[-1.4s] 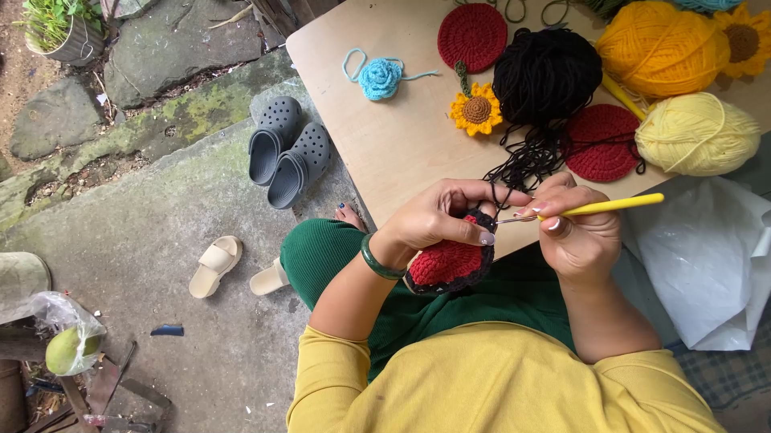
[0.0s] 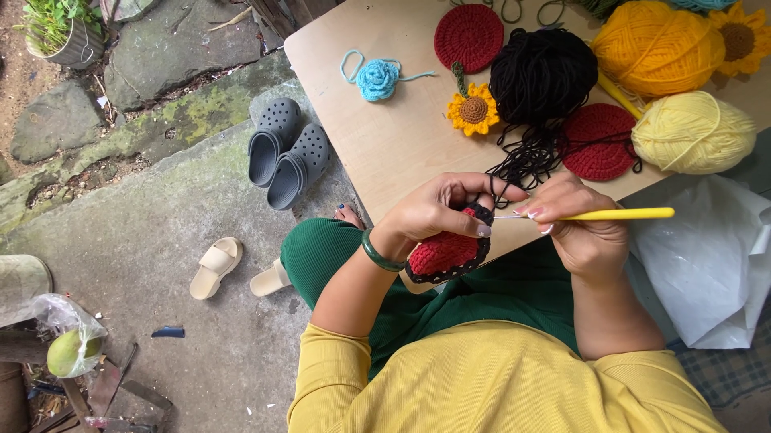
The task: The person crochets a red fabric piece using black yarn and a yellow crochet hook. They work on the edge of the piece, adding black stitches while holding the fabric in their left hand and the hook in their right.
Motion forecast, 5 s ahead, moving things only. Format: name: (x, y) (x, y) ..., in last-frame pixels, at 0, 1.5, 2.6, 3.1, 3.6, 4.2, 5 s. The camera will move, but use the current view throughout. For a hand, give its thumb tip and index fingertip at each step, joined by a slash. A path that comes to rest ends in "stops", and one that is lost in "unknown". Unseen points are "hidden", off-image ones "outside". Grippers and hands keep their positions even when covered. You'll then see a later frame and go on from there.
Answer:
yellow crochet hook: (593, 215) (554, 151) (535, 150) (524, 159) (522, 160) (536, 161) (564, 155)
red crochet piece with black edging: (447, 250) (482, 201) (457, 197) (463, 206) (462, 208) (477, 198) (482, 199)
loose black yarn strand: (520, 166) (513, 143) (487, 186) (462, 139) (462, 141) (473, 142) (455, 181)
left hand: (479, 235)/(521, 196) (480, 166)/(474, 182) (469, 167)/(473, 144) (477, 183)/(462, 121) (479, 185)/(463, 121) (475, 188)/(468, 132) (376, 124)/(374, 125)
right hand: (536, 221)/(542, 225) (520, 161)/(521, 147) (506, 155)/(504, 145) (499, 165)/(498, 150) (500, 167)/(495, 153) (518, 165)/(515, 152) (555, 161)/(542, 152)

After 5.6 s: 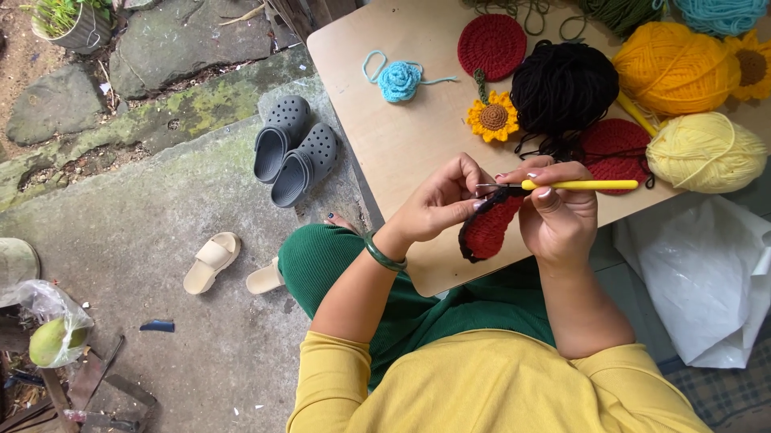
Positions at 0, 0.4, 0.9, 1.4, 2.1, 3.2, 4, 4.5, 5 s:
yellow crochet hook: (566, 185) (564, 193) (550, 219) (561, 201) (581, 216) (594, 196) (537, 230) (583, 196) (592, 189)
red crochet piece with black edging: (489, 225) (485, 201) (481, 226) (486, 218) (483, 224) (472, 224) (477, 197) (487, 227) (480, 211)
loose black yarn strand: (530, 149) (530, 160) (538, 161) (537, 153) (533, 163) (529, 165) (541, 155) stops
left hand: (478, 207)/(474, 191) (470, 186)/(493, 165) (494, 199)/(502, 151) (500, 189)/(502, 138) (493, 191)/(495, 137) (486, 195)/(492, 147) (494, 193)/(497, 149) (498, 198)/(508, 161) (487, 195)/(494, 171)
right hand: (541, 193)/(536, 184) (538, 196)/(536, 182) (510, 211)/(528, 198) (528, 189)/(542, 179) (539, 208)/(560, 202) (556, 194)/(567, 186) (499, 200)/(522, 200) (550, 199)/(560, 186) (553, 192)/(553, 184)

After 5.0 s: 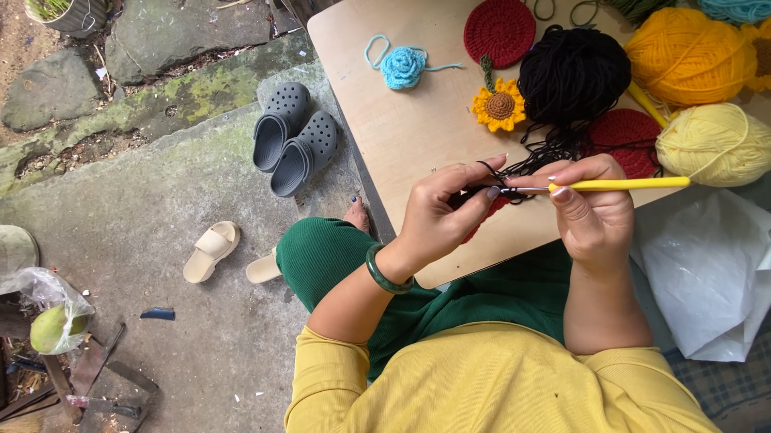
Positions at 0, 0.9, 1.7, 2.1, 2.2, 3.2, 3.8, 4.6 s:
yellow crochet hook: (600, 185) (579, 241) (598, 200) (584, 235) (584, 235) (593, 223) (609, 220) (610, 216)
red crochet piece with black edging: (484, 207) (485, 227) (495, 222) (498, 228) (499, 230) (491, 231) (483, 231) (483, 232)
left hand: (491, 191)/(499, 166) (492, 200)/(507, 160) (509, 205)/(520, 167) (508, 208)/(518, 164) (509, 208)/(518, 164) (506, 201)/(514, 159) (499, 208)/(513, 170) (498, 212)/(517, 174)
right hand: (559, 188)/(560, 180) (518, 209)/(529, 209) (567, 210)/(564, 203) (539, 215)/(544, 213) (541, 218)/(546, 214) (546, 211)/(554, 208) (562, 211)/(564, 213) (567, 214)/(571, 209)

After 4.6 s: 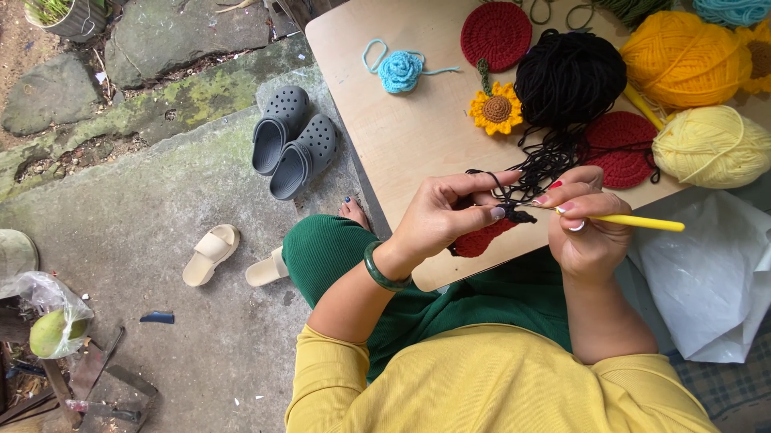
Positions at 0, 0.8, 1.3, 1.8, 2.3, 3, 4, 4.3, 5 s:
yellow crochet hook: (607, 218) (607, 231) (615, 216) (599, 228) (593, 216) (589, 207) (609, 215) (609, 215) (618, 207)
left hand: (496, 214)/(515, 175) (495, 213)/(514, 173) (494, 217)/(518, 182) (503, 218)/(516, 162) (507, 209)/(516, 164) (508, 222)/(514, 156) (500, 223)/(520, 161) stops
right hand: (565, 216)/(568, 210) (550, 215)/(557, 221) (565, 217)/(569, 215) (557, 225)/(560, 222) (562, 217)/(566, 206) (564, 215)/(562, 209) (567, 222)/(568, 218) (562, 218)/(567, 217) (580, 214)/(575, 210)

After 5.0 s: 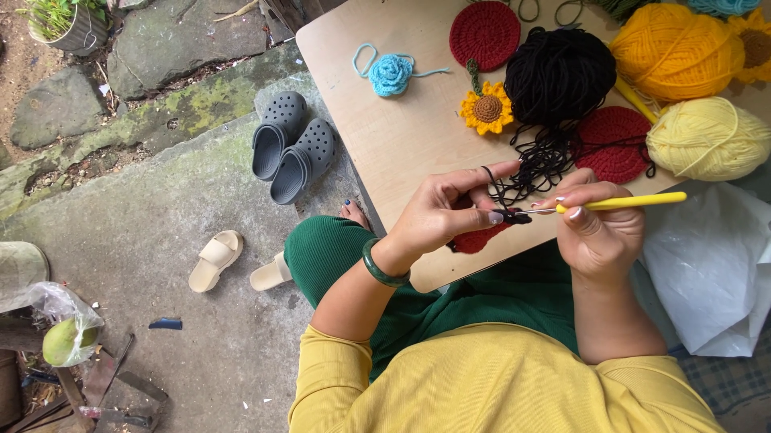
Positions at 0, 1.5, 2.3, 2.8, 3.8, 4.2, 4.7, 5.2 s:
yellow crochet hook: (608, 203) (578, 238) (588, 219) (601, 231) (614, 217) (599, 198) (584, 230) (548, 251)
red crochet piece with black edging: (479, 233) (497, 235) (489, 233) (489, 241) (483, 242) (485, 237) (497, 243) (513, 223)
left hand: (493, 220)/(513, 164) (506, 210)/(506, 147) (492, 203)/(490, 141) (500, 215)/(502, 150) (499, 227)/(517, 157) (504, 222)/(517, 155) (515, 224)/(522, 148) (517, 222)/(517, 154)
right hand: (571, 212)/(566, 208) (538, 220)/(547, 217) (560, 222)/(568, 211) (563, 233)/(573, 228) (571, 226)/(569, 226) (579, 208)/(570, 204) (549, 230)/(559, 221) (525, 217)/(526, 232)

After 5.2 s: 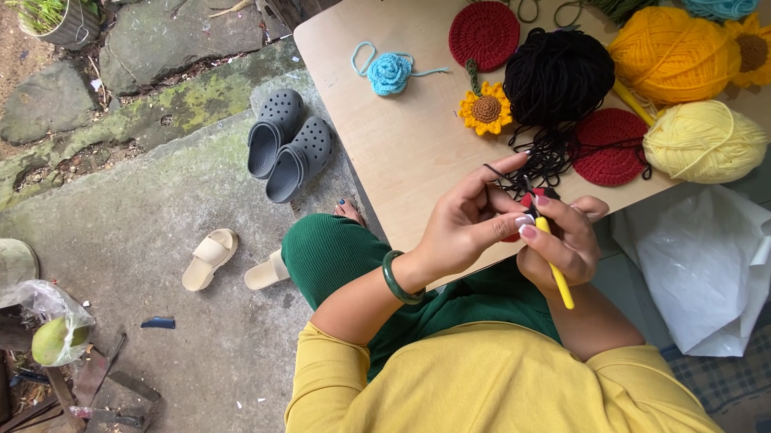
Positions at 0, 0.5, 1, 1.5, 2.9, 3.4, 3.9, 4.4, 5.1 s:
yellow crochet hook: (551, 253) (597, 235) (600, 203) (574, 224) (569, 245) (607, 247) (594, 209) (564, 281) (603, 227)
red crochet piece with black edging: (516, 224) (487, 233) (477, 242) (491, 204) (481, 205) (478, 236) (482, 239) (495, 266) (469, 248)
left hand: (520, 223)/(521, 155) (498, 216)/(498, 142) (495, 223)/(508, 160) (502, 212)/(504, 142) (499, 211)/(498, 155) (496, 222)/(515, 165) (509, 222)/(520, 167) (516, 236)/(531, 179) (494, 227)/(514, 176)
right hand: (528, 219)/(529, 233) (558, 233)/(568, 225) (580, 215)/(572, 209) (534, 211)/(543, 205) (521, 208)/(526, 210) (548, 222)/(556, 227) (570, 218)/(564, 212) (529, 242)/(535, 253) (562, 223)/(566, 221)

